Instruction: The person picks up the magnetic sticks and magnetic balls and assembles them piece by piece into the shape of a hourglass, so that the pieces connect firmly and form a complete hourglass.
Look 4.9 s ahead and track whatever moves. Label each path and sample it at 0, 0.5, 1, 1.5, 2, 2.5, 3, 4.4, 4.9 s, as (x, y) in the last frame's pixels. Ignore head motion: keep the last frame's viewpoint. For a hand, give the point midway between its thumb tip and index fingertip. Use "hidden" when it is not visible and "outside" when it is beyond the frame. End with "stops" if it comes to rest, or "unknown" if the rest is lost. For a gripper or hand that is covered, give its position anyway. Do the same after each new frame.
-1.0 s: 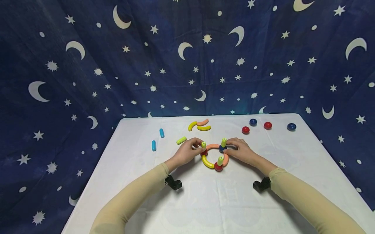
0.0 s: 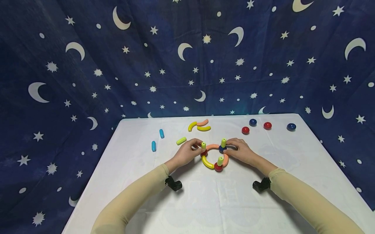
red magnetic ball: (246, 131) (246, 131) (246, 131) (246, 131) (246, 131) (245, 131) (245, 130) (215, 131) (205, 138)
right hand: (225, 148) (231, 143) (250, 130) (254, 127) (250, 130) (249, 130) (249, 131) (218, 132) (207, 139)

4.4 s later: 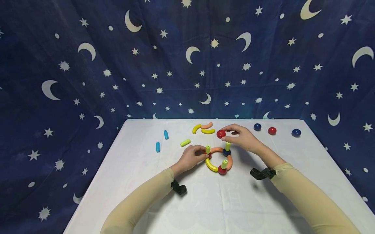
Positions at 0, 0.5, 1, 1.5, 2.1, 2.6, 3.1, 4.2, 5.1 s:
red magnetic ball: (221, 134) (211, 140) (210, 142) (210, 142) (210, 143) (212, 143) (216, 143) (218, 143) (211, 146)
left hand: (210, 154) (210, 154) (210, 154) (212, 150) (212, 150) (213, 149) (215, 149) (212, 153) (211, 167)
right hand: (223, 135) (212, 141) (211, 144) (211, 143) (228, 143) (226, 145) (223, 146) (230, 151) (224, 141)

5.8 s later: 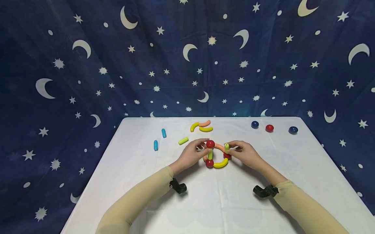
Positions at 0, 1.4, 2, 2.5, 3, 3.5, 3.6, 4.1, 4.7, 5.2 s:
left hand: (212, 146) (217, 147) (216, 152) (207, 153) (205, 147) (196, 145) (190, 143) (152, 139) (150, 145) (154, 148)

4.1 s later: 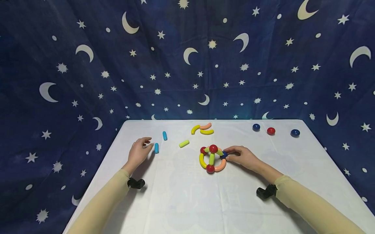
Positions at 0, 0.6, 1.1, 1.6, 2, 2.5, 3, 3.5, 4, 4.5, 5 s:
light blue magnetic stick: (156, 148) (156, 148) (157, 148) (157, 147) (157, 147) (175, 141) (196, 138) (205, 140) (207, 141) stops
left hand: (153, 142) (151, 148) (154, 150) (155, 149) (155, 150) (175, 143) (199, 140) (207, 142) (210, 144) (210, 149) (212, 168)

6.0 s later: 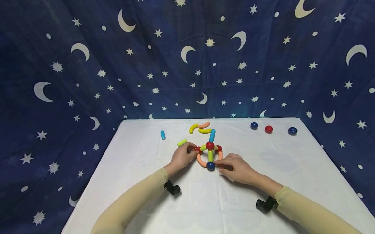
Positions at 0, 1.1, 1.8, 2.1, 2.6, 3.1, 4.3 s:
light blue magnetic stick: (212, 136) (222, 142) stops
light blue magnetic stick: (163, 135) (163, 135) (163, 135) (163, 135) (163, 134) (163, 134) (207, 140)
left hand: (198, 151) (205, 143) (161, 132) (162, 133) (163, 135) (163, 136) (208, 142)
right hand: (218, 168) (226, 162) stops

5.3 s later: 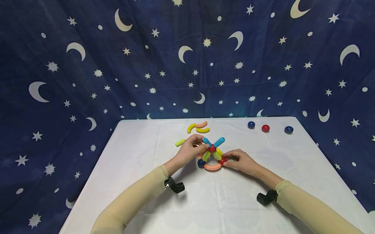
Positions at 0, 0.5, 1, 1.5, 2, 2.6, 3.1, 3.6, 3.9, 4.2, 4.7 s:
right hand: (224, 161) (224, 161) (224, 161) (221, 161) (252, 137) (299, 130) (297, 129) (297, 129) (297, 129) stops

